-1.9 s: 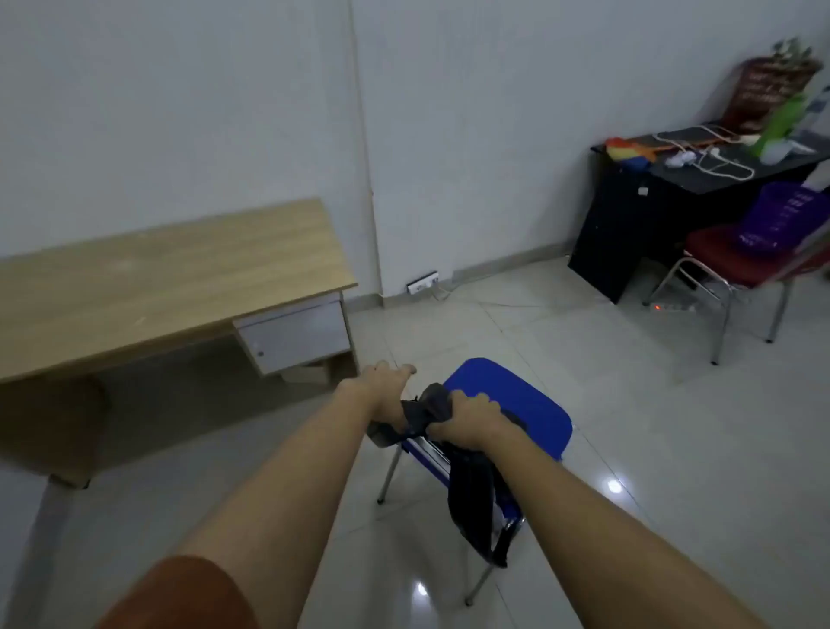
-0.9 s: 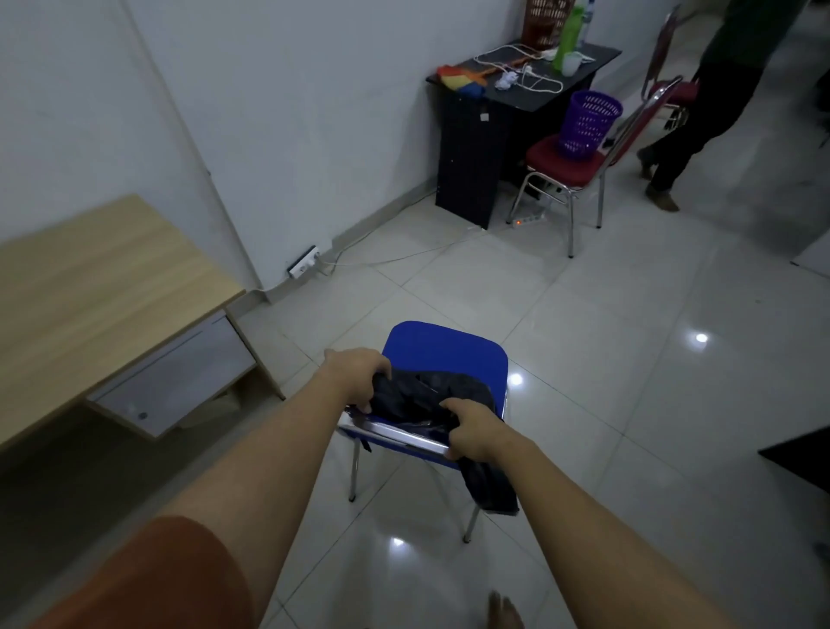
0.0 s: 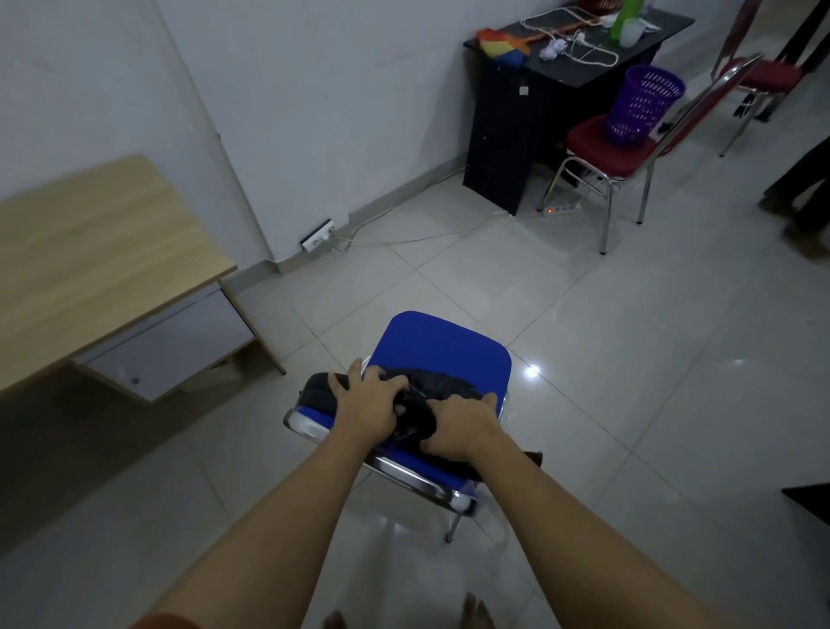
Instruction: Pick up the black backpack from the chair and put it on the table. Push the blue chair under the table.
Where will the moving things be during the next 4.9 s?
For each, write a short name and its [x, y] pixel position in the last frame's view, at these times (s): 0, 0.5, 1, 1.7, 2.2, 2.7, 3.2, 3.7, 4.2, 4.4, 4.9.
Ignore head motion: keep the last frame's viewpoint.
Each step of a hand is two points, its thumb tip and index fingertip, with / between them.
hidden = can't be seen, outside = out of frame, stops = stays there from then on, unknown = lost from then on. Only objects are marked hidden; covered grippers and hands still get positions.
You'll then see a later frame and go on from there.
black backpack: [415, 415] [434, 409] [234, 396] outside outside outside outside outside outside outside outside
left hand: [397, 407]/[406, 391] [386, 340]/[392, 335] [272, 298]/[201, 234] outside outside outside outside outside outside outside outside
right hand: [418, 442]/[429, 426] [430, 354]/[432, 351] [219, 207]/[247, 206] outside outside outside outside outside outside outside outside

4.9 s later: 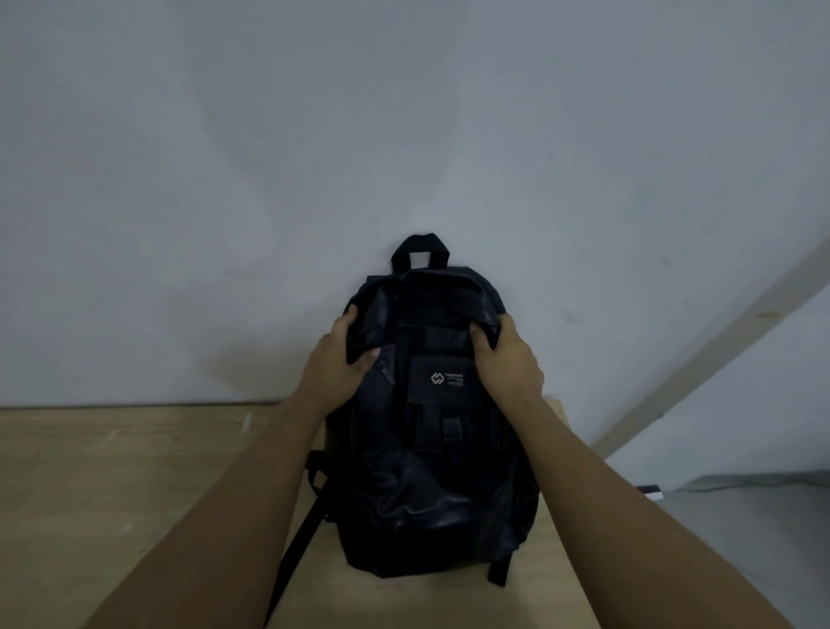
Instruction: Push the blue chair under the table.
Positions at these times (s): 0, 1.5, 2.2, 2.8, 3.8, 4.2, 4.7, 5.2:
black backpack: [431, 425] [428, 408] stops

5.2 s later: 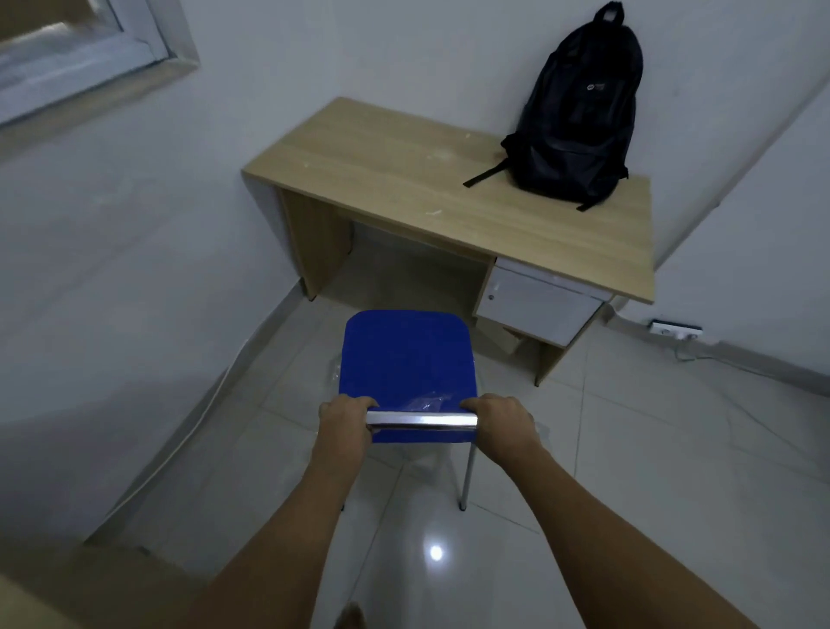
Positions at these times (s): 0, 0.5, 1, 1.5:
blue chair with metal frame: [410, 383] [403, 274] [395, 227] [376, 199]
left hand: [378, 424]/[375, 407] [367, 300]/[368, 293] [346, 235]/[351, 232] [347, 195]/[356, 195]
right hand: [473, 428]/[458, 405] [448, 309]/[435, 293] [415, 250]/[410, 245] [412, 219]/[409, 212]

